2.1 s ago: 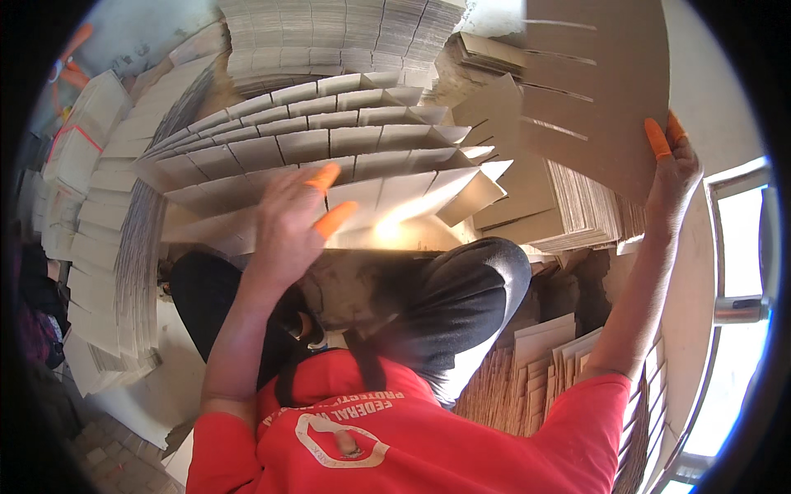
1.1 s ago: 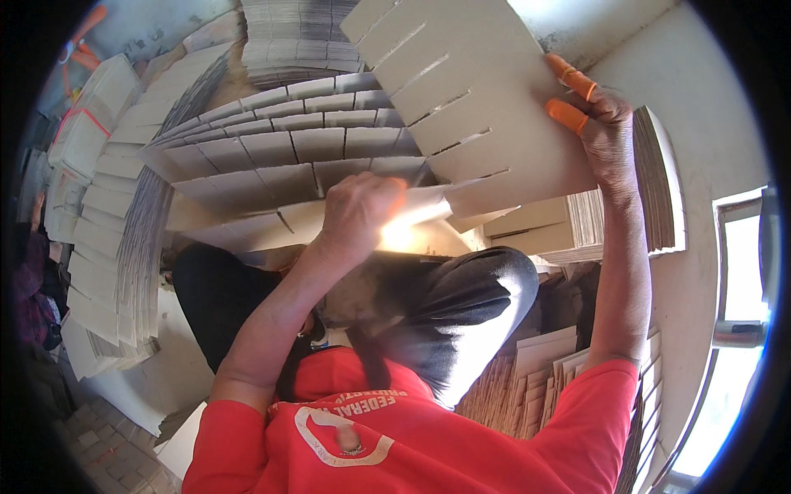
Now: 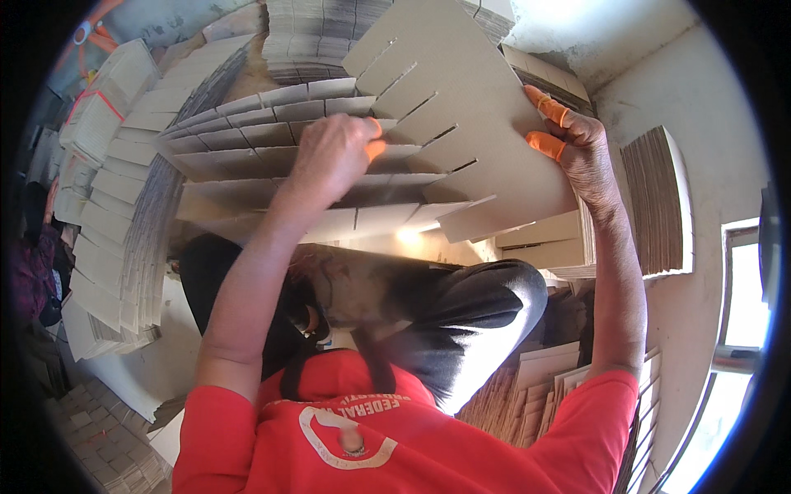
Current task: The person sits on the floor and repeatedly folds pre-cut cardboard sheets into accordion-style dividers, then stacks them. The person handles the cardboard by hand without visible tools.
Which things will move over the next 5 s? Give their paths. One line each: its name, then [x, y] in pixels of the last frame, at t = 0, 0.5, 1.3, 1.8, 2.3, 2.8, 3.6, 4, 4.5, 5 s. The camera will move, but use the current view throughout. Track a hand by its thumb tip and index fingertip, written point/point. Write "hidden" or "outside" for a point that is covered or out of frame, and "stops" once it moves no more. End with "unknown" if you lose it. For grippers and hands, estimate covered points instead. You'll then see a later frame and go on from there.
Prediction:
interlocked cardboard divider grid: [324, 164] [325, 156] [330, 158] [340, 151] [363, 154] [309, 164] [308, 160] [307, 158] [302, 154] [320, 157]
slotted cardboard sheet: [457, 126] [440, 110] [412, 124] [422, 142] [422, 142] hidden hidden hidden hidden hidden
slotted cardboard sheet: [541, 240] [541, 240] [541, 240] [541, 240] [545, 174] [511, 74] [428, 93] [410, 103] [374, 117] [376, 146]
left hand: [369, 137]/[366, 134] [319, 75]/[320, 66] [317, 76]/[323, 71] [328, 72]/[353, 55] [267, 182]/[268, 151] [331, 219]/[329, 188] [367, 193]/[362, 186] [366, 191]/[360, 188] [365, 190]/[364, 189] [371, 191]/[368, 187]
right hand: [535, 142]/[528, 93] [531, 166]/[517, 99] [469, 169]/[449, 143] [504, 146]/[498, 117] [579, 211]/[590, 204] [607, 152]/[626, 107] [558, 132]/[566, 80] [542, 138]/[545, 88] [462, 168]/[458, 121] [439, 205]/[422, 167]

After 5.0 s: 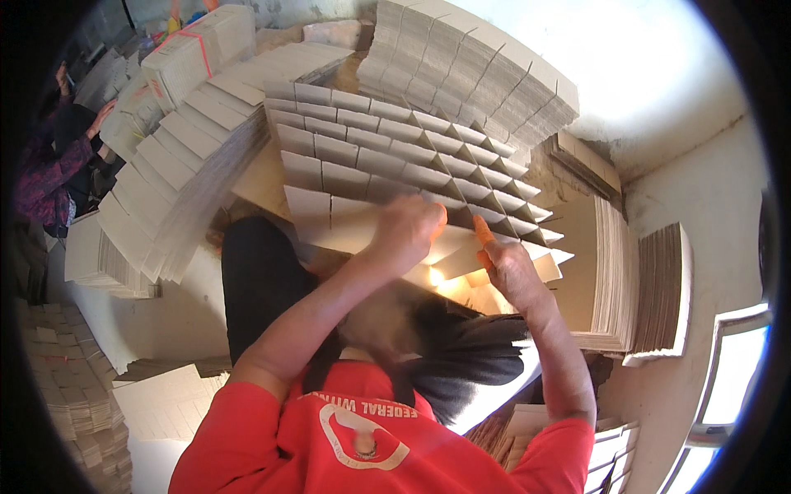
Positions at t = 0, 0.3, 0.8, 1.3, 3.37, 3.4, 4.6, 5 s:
slotted cardboard sheet: [569, 262] [569, 262] [579, 269] [582, 263] [585, 258] [585, 258] [586, 254] [594, 245]
left hand: [438, 227]/[437, 223] [405, 236]/[408, 204] [372, 224]/[369, 196] [375, 225]/[370, 196] [370, 224]/[370, 198] stops
right hand: [485, 254]/[480, 220] [582, 253]/[593, 235] [574, 289]/[598, 276] [583, 286]/[601, 279] [585, 284]/[602, 287] [585, 284]/[602, 287] [588, 279]/[605, 281] [597, 286]/[602, 283]

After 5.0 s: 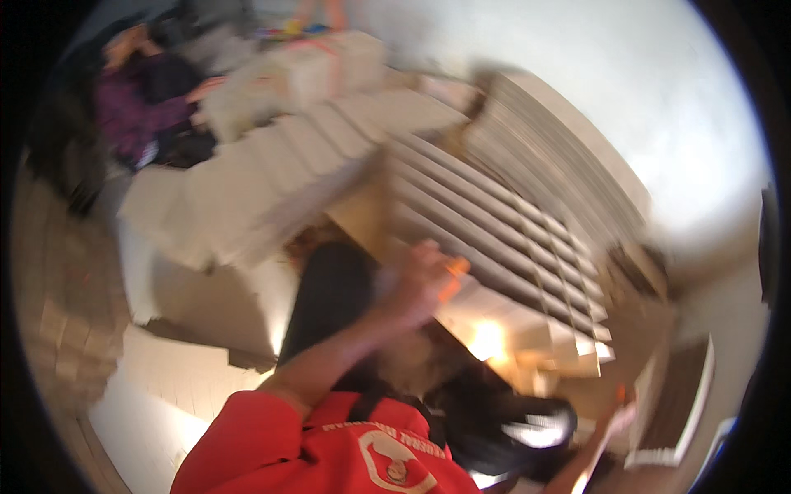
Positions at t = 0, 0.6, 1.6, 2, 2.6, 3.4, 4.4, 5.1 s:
interlocked cardboard divider grid: [488, 253] [488, 253] [475, 250] [482, 250] [492, 258] [523, 277] [471, 245] [473, 243]
slotted cardboard sheet: [633, 348] [668, 298] [554, 247] [521, 238] [500, 258] [500, 258] hidden hidden
slotted cardboard sheet: hidden [592, 385] [592, 385] [592, 385] [592, 385] [619, 351] [546, 233] [512, 225]
left hand: [457, 283]/[467, 264] [466, 281]/[477, 261] [484, 294]/[492, 288] [488, 293]/[494, 289] [496, 299]/[510, 280] [458, 263]/[472, 235] [444, 265]/[448, 259] [446, 266]/[450, 260]
right hand: [624, 387]/[629, 386] [694, 347]/[717, 321] [590, 276]/[597, 237] [541, 266]/[546, 254] [560, 274]/[560, 258] [621, 386]/[629, 390] [587, 247]/[596, 197] [547, 239]/[551, 194]

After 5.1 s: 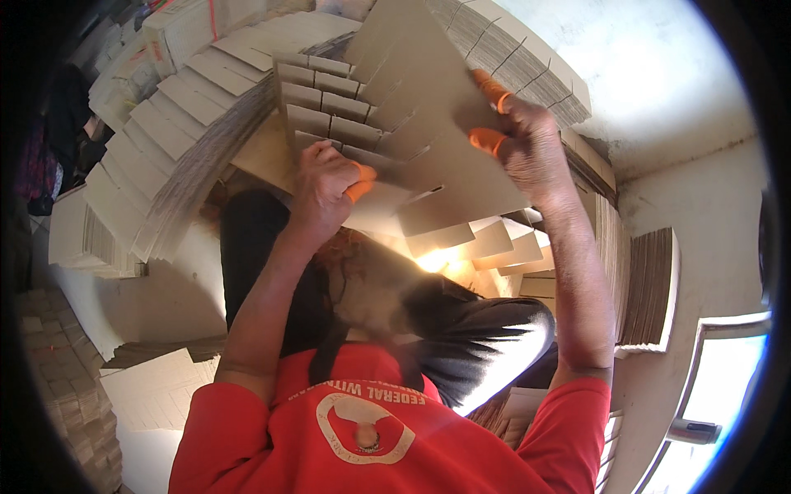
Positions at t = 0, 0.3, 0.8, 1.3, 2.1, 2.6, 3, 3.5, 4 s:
slotted cardboard sheet: [433, 121] [402, 127] [396, 140] [408, 144] [408, 144] hidden hidden hidden hidden
slotted cardboard sheet: [544, 282] [544, 282] [544, 282] [544, 282] [583, 250] [515, 141] [337, 120] [294, 116] [258, 119]
left hand: [367, 186]/[370, 178] [369, 184]/[374, 175] [367, 182]/[370, 174] [374, 193]/[389, 154] [300, 168]/[294, 133] [321, 185]/[319, 152] [324, 185]/[321, 172] [326, 180]/[326, 167] [331, 181]/[328, 169]
right hand: [480, 133]/[476, 84] [431, 143]/[429, 118] [406, 146]/[409, 140] [512, 162]/[519, 139] [596, 279]/[604, 281] [566, 169]/[591, 117] [471, 117]/[482, 59] [445, 109]/[445, 63] [436, 113]/[430, 66]

